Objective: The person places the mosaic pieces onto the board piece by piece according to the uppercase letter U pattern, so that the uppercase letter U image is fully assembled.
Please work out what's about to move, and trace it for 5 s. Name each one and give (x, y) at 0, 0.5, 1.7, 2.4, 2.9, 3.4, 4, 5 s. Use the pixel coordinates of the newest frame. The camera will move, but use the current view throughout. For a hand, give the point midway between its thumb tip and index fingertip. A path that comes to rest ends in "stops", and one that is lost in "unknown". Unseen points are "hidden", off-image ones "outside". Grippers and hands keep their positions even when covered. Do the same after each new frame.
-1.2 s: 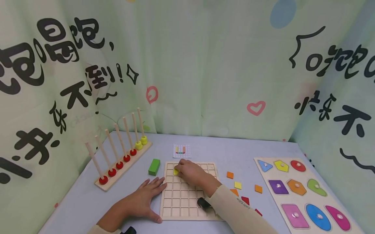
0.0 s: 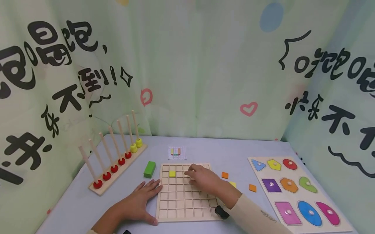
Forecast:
yellow square tile: (233, 184) hidden (233, 185) (232, 185) (223, 181) (208, 180) (195, 182) (177, 181)
right hand: (192, 177) (211, 180) (236, 186) (234, 185) (226, 180) (212, 179) (199, 181) (181, 179)

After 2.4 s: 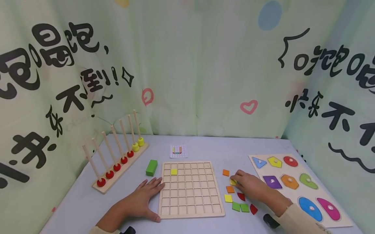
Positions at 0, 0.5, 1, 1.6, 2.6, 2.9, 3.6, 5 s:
yellow square tile: (233, 182) (224, 178) (210, 178) (197, 180) (178, 179) (175, 178) stops
right hand: (236, 183) (228, 178) (214, 177) (201, 179) (183, 177) (181, 177) (179, 177) (185, 176)

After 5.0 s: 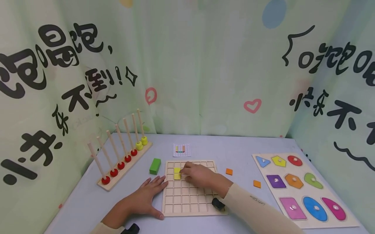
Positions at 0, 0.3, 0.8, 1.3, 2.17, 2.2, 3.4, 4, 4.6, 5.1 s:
yellow square tile: (231, 197) (231, 197) (231, 197) (231, 197) (231, 196) (231, 196) (221, 186) (206, 189) (194, 187) (186, 188)
right hand: (188, 175) (198, 172) (216, 175) (226, 186) (233, 195) (233, 195) (224, 183) (209, 187) (198, 185) (190, 185)

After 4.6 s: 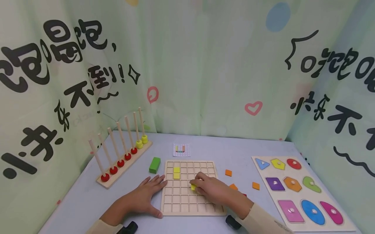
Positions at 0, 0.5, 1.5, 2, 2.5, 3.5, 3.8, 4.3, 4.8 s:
yellow square tile: (193, 187) (186, 187) (177, 184) stops
right hand: (198, 185) (190, 185) (181, 182) (180, 182) (180, 182) (184, 181) (193, 183) (214, 181) (229, 184)

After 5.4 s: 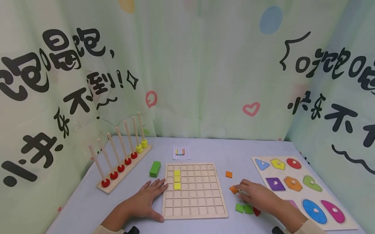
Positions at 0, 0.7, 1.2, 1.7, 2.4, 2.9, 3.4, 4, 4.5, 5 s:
red quarter-circle tile: hidden (244, 196) (244, 197) (239, 195) (226, 192) (216, 190) (205, 188) (196, 187) (186, 188) (180, 189)
right hand: (240, 193) (245, 198) (245, 199) (240, 195) (228, 191) (219, 191) (209, 187) (199, 187) (190, 188) (184, 190)

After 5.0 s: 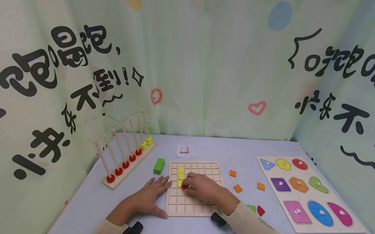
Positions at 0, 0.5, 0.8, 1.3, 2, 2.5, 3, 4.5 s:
right hand: (188, 188) (184, 189) (184, 190) (183, 189) (186, 188) (199, 188) (216, 191) (245, 206)

